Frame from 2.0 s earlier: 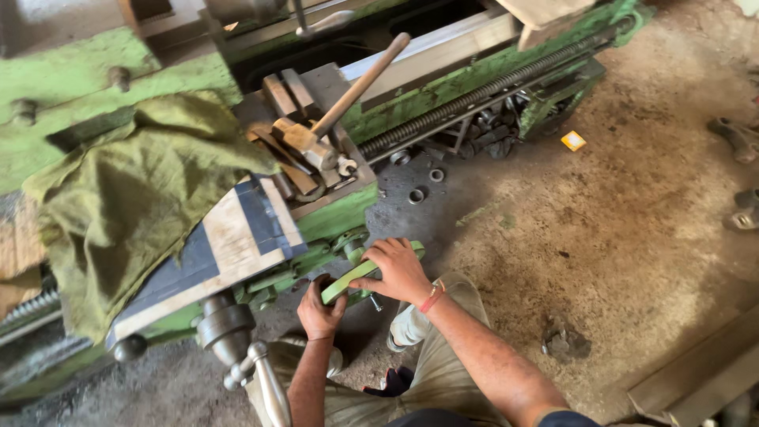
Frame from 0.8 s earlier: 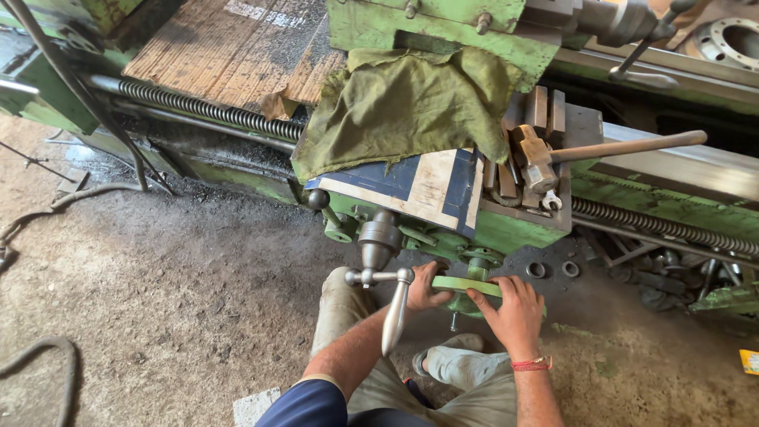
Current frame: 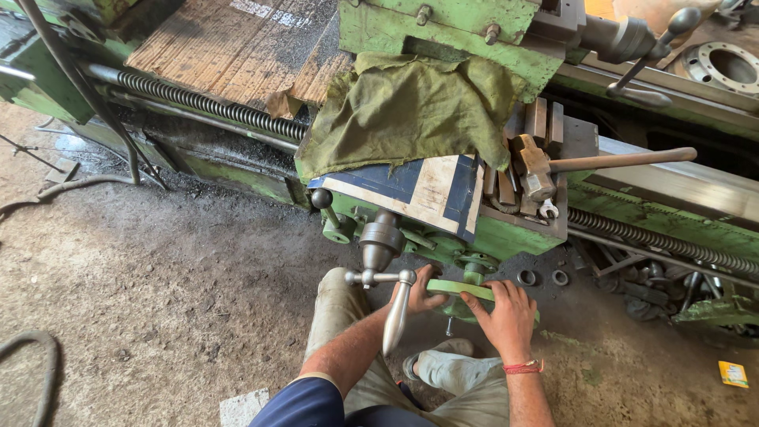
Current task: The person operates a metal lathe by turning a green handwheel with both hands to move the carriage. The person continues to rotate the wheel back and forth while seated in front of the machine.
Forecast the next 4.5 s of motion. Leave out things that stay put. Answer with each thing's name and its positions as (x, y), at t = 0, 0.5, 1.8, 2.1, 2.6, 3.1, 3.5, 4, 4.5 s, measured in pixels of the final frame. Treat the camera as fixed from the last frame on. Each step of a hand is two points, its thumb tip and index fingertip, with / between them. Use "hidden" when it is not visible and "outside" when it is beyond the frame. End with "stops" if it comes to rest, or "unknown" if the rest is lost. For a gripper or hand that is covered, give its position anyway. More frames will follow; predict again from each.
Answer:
right hand: (462, 297)/(486, 289) (463, 295)/(487, 287) (457, 294)/(482, 285) (456, 293)/(481, 285) (454, 292)/(481, 286) (452, 293)/(478, 285) (452, 291)/(477, 282) stops

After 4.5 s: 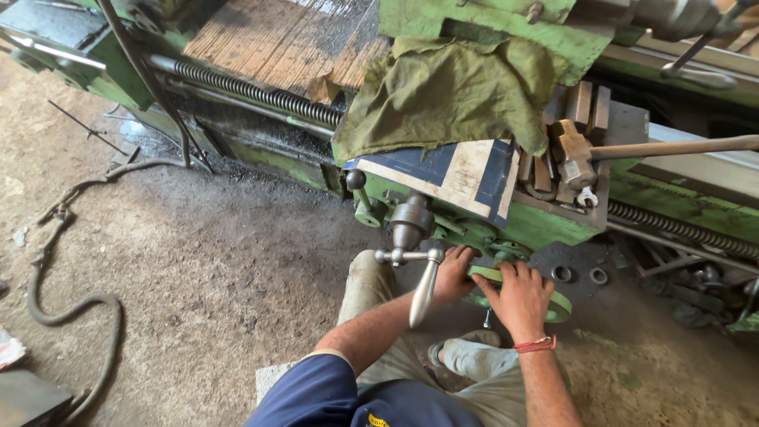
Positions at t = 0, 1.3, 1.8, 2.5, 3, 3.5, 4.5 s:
right hand: (474, 277)/(501, 268) (523, 289)/(539, 282) (520, 289)/(539, 281) (517, 288)/(538, 280) stops

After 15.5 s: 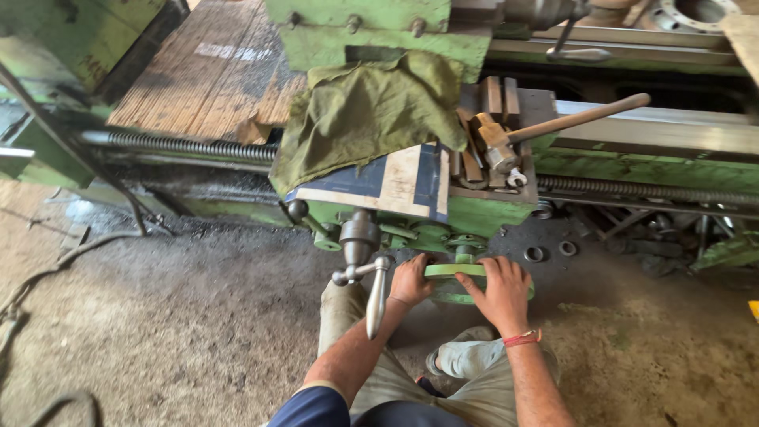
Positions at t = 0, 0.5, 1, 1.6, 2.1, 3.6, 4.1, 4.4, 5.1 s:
left hand: (431, 278)/(432, 259) (429, 276)/(430, 260) (430, 272)/(428, 260) (428, 274)/(427, 260) (427, 275)/(426, 260) (435, 280)/(433, 256) (439, 275)/(445, 252) stops
right hand: (457, 277)/(480, 263) (455, 275)/(478, 263) (451, 275)/(475, 262) (451, 275)/(474, 261) (448, 275)/(473, 262) (445, 276)/(469, 261) (444, 279)/(466, 262) (467, 280)/(485, 264) (476, 275)/(497, 264)

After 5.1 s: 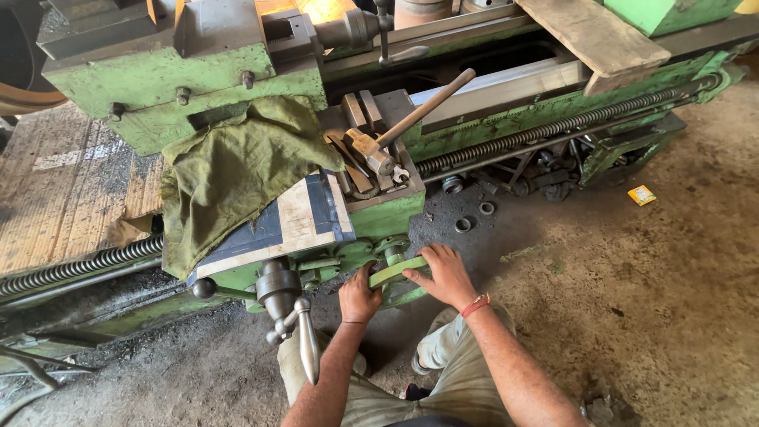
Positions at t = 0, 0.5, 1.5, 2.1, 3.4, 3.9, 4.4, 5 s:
right hand: (405, 274)/(422, 256) (404, 275)/(418, 256) (400, 275)/(415, 256) (397, 277)/(412, 256) (394, 279)/(409, 258) stops

